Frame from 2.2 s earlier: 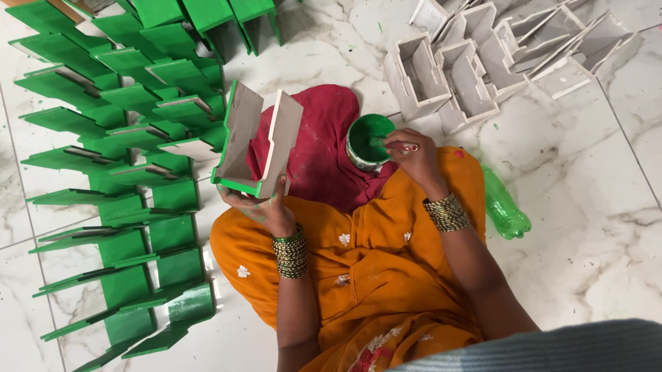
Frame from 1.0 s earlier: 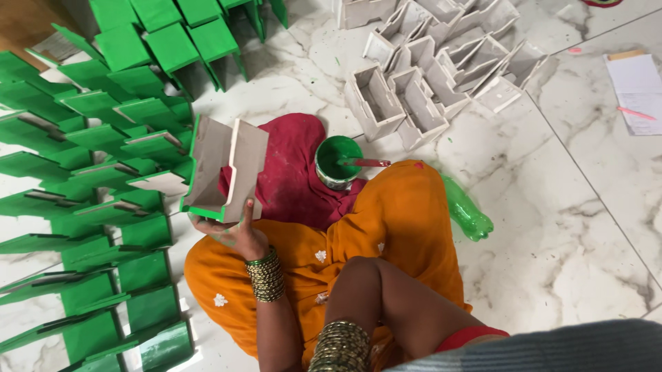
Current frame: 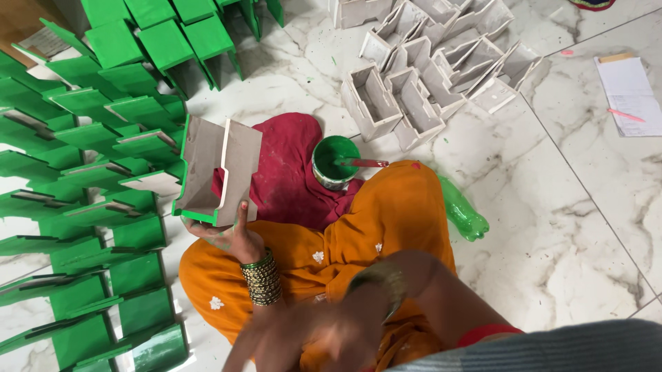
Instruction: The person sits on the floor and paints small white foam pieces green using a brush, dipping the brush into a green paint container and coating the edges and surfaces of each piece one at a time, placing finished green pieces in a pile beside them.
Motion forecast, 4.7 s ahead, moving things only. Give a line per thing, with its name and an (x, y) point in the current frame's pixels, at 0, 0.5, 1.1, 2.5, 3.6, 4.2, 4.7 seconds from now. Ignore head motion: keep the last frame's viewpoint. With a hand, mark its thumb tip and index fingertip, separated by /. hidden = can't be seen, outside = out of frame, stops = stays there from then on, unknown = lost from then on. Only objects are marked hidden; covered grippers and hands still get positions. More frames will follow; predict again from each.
red-handled paintbrush: (363, 162) (363, 162) (349, 153) (406, 127) (412, 130) (415, 149) (409, 150)
right hand: outside/(292, 366) (379, 185)/(393, 156) (342, 156)/(346, 151) (414, 108)/(416, 117) (421, 114)/(423, 117) (434, 149)/(430, 141) (425, 153)/(424, 139)

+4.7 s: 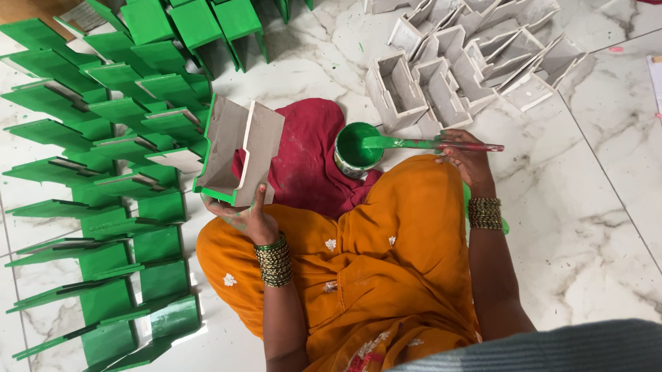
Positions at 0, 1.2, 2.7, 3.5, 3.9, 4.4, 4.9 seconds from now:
red-handled paintbrush: (432, 145) (455, 140) (447, 142) (443, 141) (449, 142) (450, 138) (456, 138)
right hand: (448, 148)/(448, 134) (471, 143)/(468, 136) (459, 146)/(457, 137) (451, 141)/(455, 132) (455, 139)/(461, 135) (456, 137)/(462, 130) (462, 144)/(464, 136)

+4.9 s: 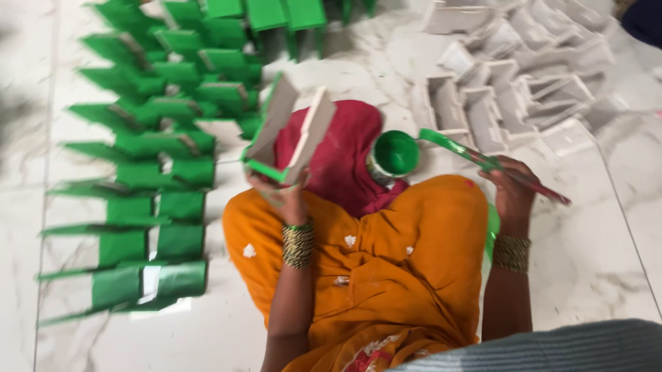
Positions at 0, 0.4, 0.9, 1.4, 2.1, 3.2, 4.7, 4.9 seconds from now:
white foam U-shaped piece with green edges: (287, 134) (289, 129) (299, 134) (305, 142) (307, 142) (303, 139) (310, 141) (309, 141)
red-handled paintbrush: (492, 165) (483, 168) (479, 171) (424, 217) (420, 220) (424, 225) (424, 217) (435, 216)
left hand: (308, 168)/(249, 161) (313, 166)/(250, 158) (321, 168)/(257, 156) (319, 173)/(259, 158) (318, 174)/(260, 158) (317, 169)/(258, 157) (326, 173)/(265, 159) (326, 172)/(263, 157)
right hand: (497, 173)/(501, 164) (490, 172)/(493, 165) (492, 188)/(501, 177) (424, 225)/(437, 215) (419, 230)/(427, 218) (421, 234)/(430, 223) (421, 225)/(423, 222) (429, 220)/(431, 216)

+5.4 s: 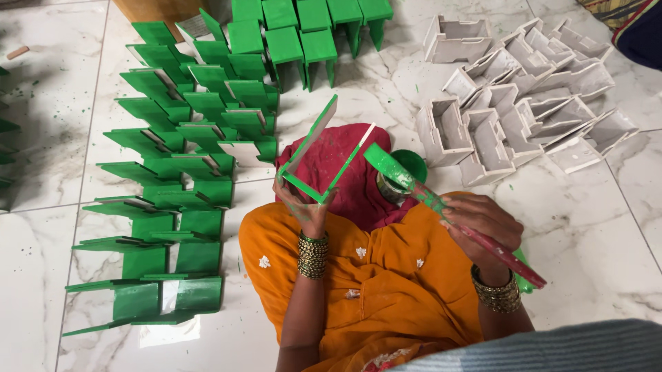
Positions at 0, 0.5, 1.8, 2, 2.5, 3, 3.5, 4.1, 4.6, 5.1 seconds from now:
white foam U-shaped piece with green edges: (323, 157) (323, 155) (317, 152) (317, 158) (318, 173) (324, 175) (325, 176) (327, 175) (320, 172) (330, 173)
red-handled paintbrush: (452, 215) (452, 201) (490, 187) (490, 187) (476, 128) (439, 137) (430, 145) (441, 146) (469, 137) (490, 132)
left hand: (338, 187)/(281, 173) (336, 187)/(280, 178) (319, 189)/(294, 169) (297, 192)/(306, 173) (288, 184)/(315, 170) (297, 183)/(327, 170) stops
right hand: (446, 219)/(449, 211) (440, 204)/(450, 197) (489, 194)/(505, 182) (501, 197)/(515, 188) (499, 127)/(499, 116) (465, 140)/(470, 124) (453, 153)/(459, 137) (463, 154)/(468, 139) (491, 143)/(497, 133) (501, 142)/(512, 127)

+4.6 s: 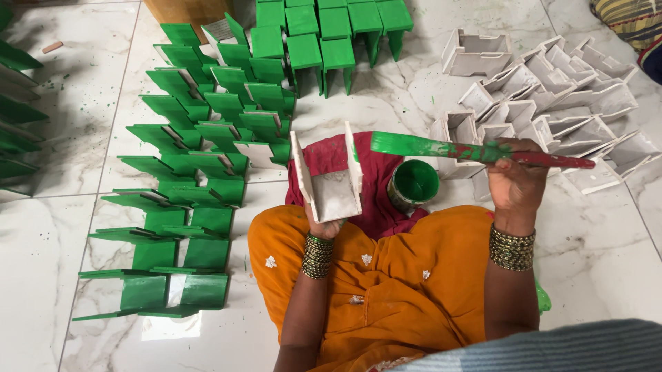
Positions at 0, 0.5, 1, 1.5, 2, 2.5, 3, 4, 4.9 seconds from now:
white foam U-shaped piece with green edges: (330, 179) (339, 180) (342, 182) (342, 182) (337, 180) (335, 179) (337, 179) (323, 166) (319, 170)
red-handled paintbrush: (481, 153) (502, 148) (503, 137) (496, 129) (493, 150) (506, 170) (505, 173) (530, 187) (474, 207)
left hand: (305, 189)/(333, 177) (306, 186)/(336, 176) (308, 189)/(335, 179) (307, 188)/(335, 177) (304, 186)/(335, 176) (304, 188)/(334, 176) (304, 188)/(333, 176) (338, 200)/(294, 178) (335, 198)/(282, 179)
right hand: (503, 160)/(510, 150) (513, 159)/(525, 145) (511, 149)/(524, 131) (508, 138)/(518, 119) (510, 162)/(519, 146) (524, 181)/(533, 167) (518, 186)/(532, 170) (552, 196)/(559, 183) (460, 209)/(479, 199)

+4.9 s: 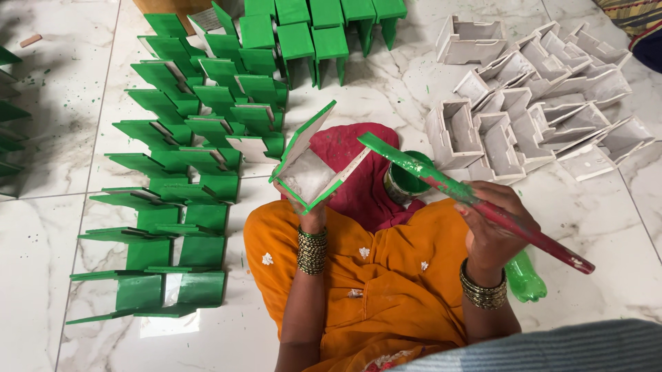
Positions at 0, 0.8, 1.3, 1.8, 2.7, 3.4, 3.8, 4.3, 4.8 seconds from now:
red-handled paintbrush: (473, 200) (501, 222) (517, 217) (520, 218) (514, 197) (507, 216) (519, 215) (509, 226) (512, 227)
left hand: (331, 193)/(277, 174) (328, 193)/(275, 174) (327, 190)/(278, 170) (331, 192)/(281, 167) (334, 191)/(285, 165) stops
right hand: (459, 202)/(478, 192) (482, 219)/(495, 211) (491, 211)/(507, 202) (493, 221)/(510, 206) (486, 192)/(504, 183) (478, 211)/(494, 197) (495, 216)/(515, 201) (483, 226)/(503, 212) (480, 227)/(500, 217)

